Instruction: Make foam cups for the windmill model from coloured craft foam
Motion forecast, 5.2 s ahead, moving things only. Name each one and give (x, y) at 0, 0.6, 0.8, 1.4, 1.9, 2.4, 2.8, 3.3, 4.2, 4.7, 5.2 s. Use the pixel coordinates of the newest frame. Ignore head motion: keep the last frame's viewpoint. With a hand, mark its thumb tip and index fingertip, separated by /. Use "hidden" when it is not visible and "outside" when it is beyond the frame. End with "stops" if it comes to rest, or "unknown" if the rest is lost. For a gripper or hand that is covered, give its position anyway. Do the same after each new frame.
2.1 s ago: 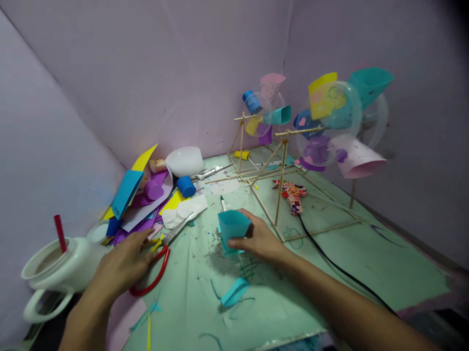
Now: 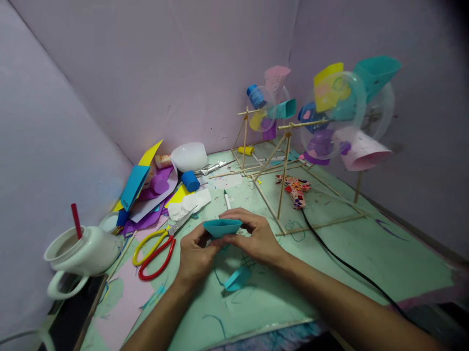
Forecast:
teal foam cup: (222, 230) (221, 232) (225, 236) (215, 223) (220, 221) (212, 236) (216, 239) (216, 241) (217, 240) (214, 237) (220, 232)
left hand: (230, 238)/(226, 228) (229, 243)/(230, 231) (223, 236)/(223, 222) (222, 232)/(220, 221) (193, 228)/(186, 213) (208, 235)/(217, 232) (211, 236)/(219, 230) (210, 240)/(217, 245) (213, 242)/(219, 246) (215, 248)/(206, 216) (218, 244)/(216, 228)
right hand: (221, 240)/(219, 224) (223, 251)/(220, 223) (224, 256)/(224, 225) (222, 245)/(219, 218) (224, 238)/(228, 218) (225, 238)/(218, 214) (222, 235)/(210, 219) (223, 235)/(214, 230) (225, 238)/(218, 243) (223, 244)/(220, 243) (217, 247)/(217, 223)

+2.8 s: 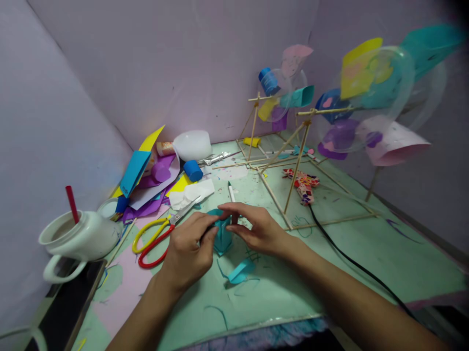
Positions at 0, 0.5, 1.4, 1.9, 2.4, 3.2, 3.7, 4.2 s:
left hand: (216, 228)/(226, 222) (216, 232)/(223, 237) (218, 234)/(225, 238) (219, 240)/(211, 207) (223, 236)/(221, 220) (223, 233)/(229, 231) (216, 226)/(214, 246) (215, 221)/(217, 229)
right hand: (228, 227)/(216, 210) (229, 227)/(219, 222) (231, 230)/(224, 236) (229, 236)/(226, 235) (222, 239)/(223, 214) (225, 232)/(227, 228) (227, 222)/(230, 229) (228, 216)/(228, 228)

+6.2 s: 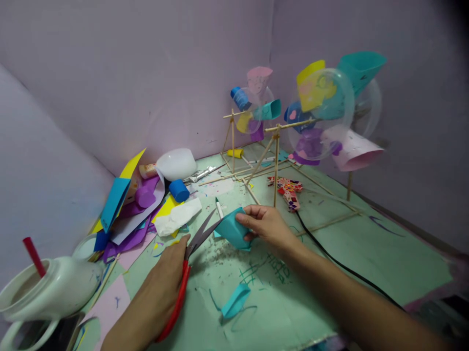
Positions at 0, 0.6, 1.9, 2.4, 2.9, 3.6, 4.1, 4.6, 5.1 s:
teal foam cup: (234, 230) (229, 237) (228, 240) (229, 243) (226, 238) (218, 254) (219, 251) (217, 249) (216, 254)
scissors with red and yellow handles: (185, 258) (188, 263) (194, 262) (194, 264) (156, 255) (146, 266) stops
left hand: (184, 267)/(190, 237) (182, 267)/(193, 238) (189, 268)/(197, 243) (185, 271)/(197, 250) (157, 255)/(158, 250) (231, 275)/(230, 255) (224, 263)/(226, 252) (229, 263)/(222, 235) (207, 256)/(214, 246)
right hand: (233, 217)/(238, 221) (227, 227)/(232, 229) (226, 234)/(225, 235) (227, 234)/(227, 235) (228, 223)/(230, 224) (223, 252)/(208, 233) (212, 272)/(205, 240) (228, 252)/(216, 244) (224, 252)/(220, 254)

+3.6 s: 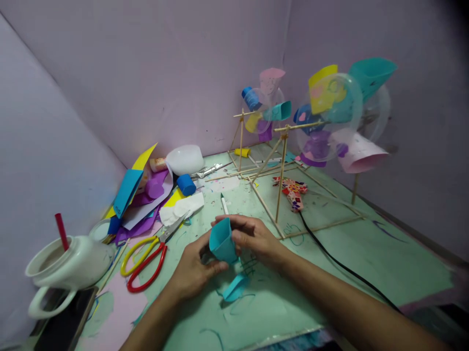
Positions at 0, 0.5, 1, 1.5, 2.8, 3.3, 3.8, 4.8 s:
teal foam cup: (223, 242) (224, 240) (222, 238) (221, 242) (225, 241) (225, 251) (227, 252) (221, 249)
left hand: (234, 261)/(234, 244) (228, 252)/(230, 242) (232, 253)/(227, 226) (213, 243)/(219, 235) (221, 232)/(224, 240) (222, 238)/(223, 248) (224, 245)/(225, 254) (214, 242)/(217, 238)
right hand: (228, 239)/(215, 223) (217, 258)/(211, 228) (232, 241)/(222, 232) (228, 240)/(225, 242) (232, 231)/(230, 234) (230, 237)/(231, 241) (231, 242)/(230, 244) (249, 208)/(246, 208)

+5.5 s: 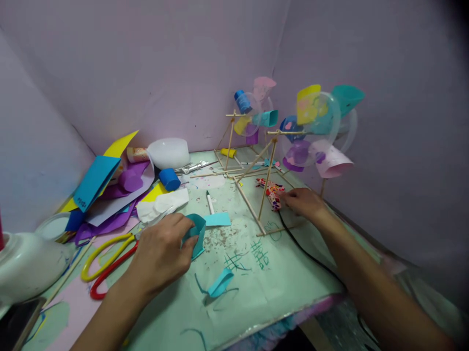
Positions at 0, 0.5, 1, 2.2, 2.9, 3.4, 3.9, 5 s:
teal foam cup: (196, 235) (197, 231) (198, 231) (192, 228) (223, 205) (229, 199) (211, 229) (215, 235)
patterned hot glue gun: (273, 191) (276, 191) (314, 238) (275, 191) (276, 196) stops
dark blue foam cup: (169, 179) (169, 179) (169, 179) (169, 179) (169, 179) (175, 205) (185, 247) (192, 246)
left hand: (191, 236)/(192, 234) (193, 239)/(197, 232) (194, 239)/(200, 216) (190, 227)/(187, 198) (165, 174)/(157, 167) unknown
right hand: (276, 194)/(284, 206) (271, 191)/(278, 199) (299, 263)/(292, 256) (278, 191)/(280, 188) (215, 217)/(211, 205) (224, 206)/(219, 197) (207, 252)/(207, 226) (215, 261)/(209, 245)

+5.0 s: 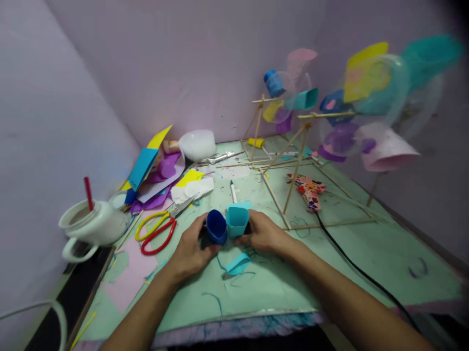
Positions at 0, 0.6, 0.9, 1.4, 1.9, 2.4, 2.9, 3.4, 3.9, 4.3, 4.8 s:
teal foam cup: (237, 221) (243, 220) (240, 220) (244, 222) (247, 224) (246, 225) (252, 213) (252, 202) (243, 212) (238, 216) (245, 215)
dark blue foam cup: (215, 227) (215, 229) (213, 226) (218, 225) (221, 227) (220, 226) (216, 225) (189, 183) (192, 163) stops
left hand: (219, 243)/(214, 215) (219, 247)/(219, 224) (220, 244)/(213, 215) (224, 243)/(219, 221) (226, 243)/(222, 224) (225, 242)/(222, 224) (227, 241)/(218, 214) (200, 197)/(189, 183) (238, 210)/(228, 191) (236, 226)/(235, 210) (159, 231)/(164, 215)
right hand: (235, 244)/(230, 229) (236, 243)/(236, 232) (234, 244)/(236, 231) (238, 246)/(237, 225) (243, 245)/(239, 227) (243, 244)/(239, 227) (245, 233)/(245, 227) (249, 220)/(243, 214) (241, 227)/(229, 209) (236, 216)/(229, 210) (242, 214)/(234, 209)

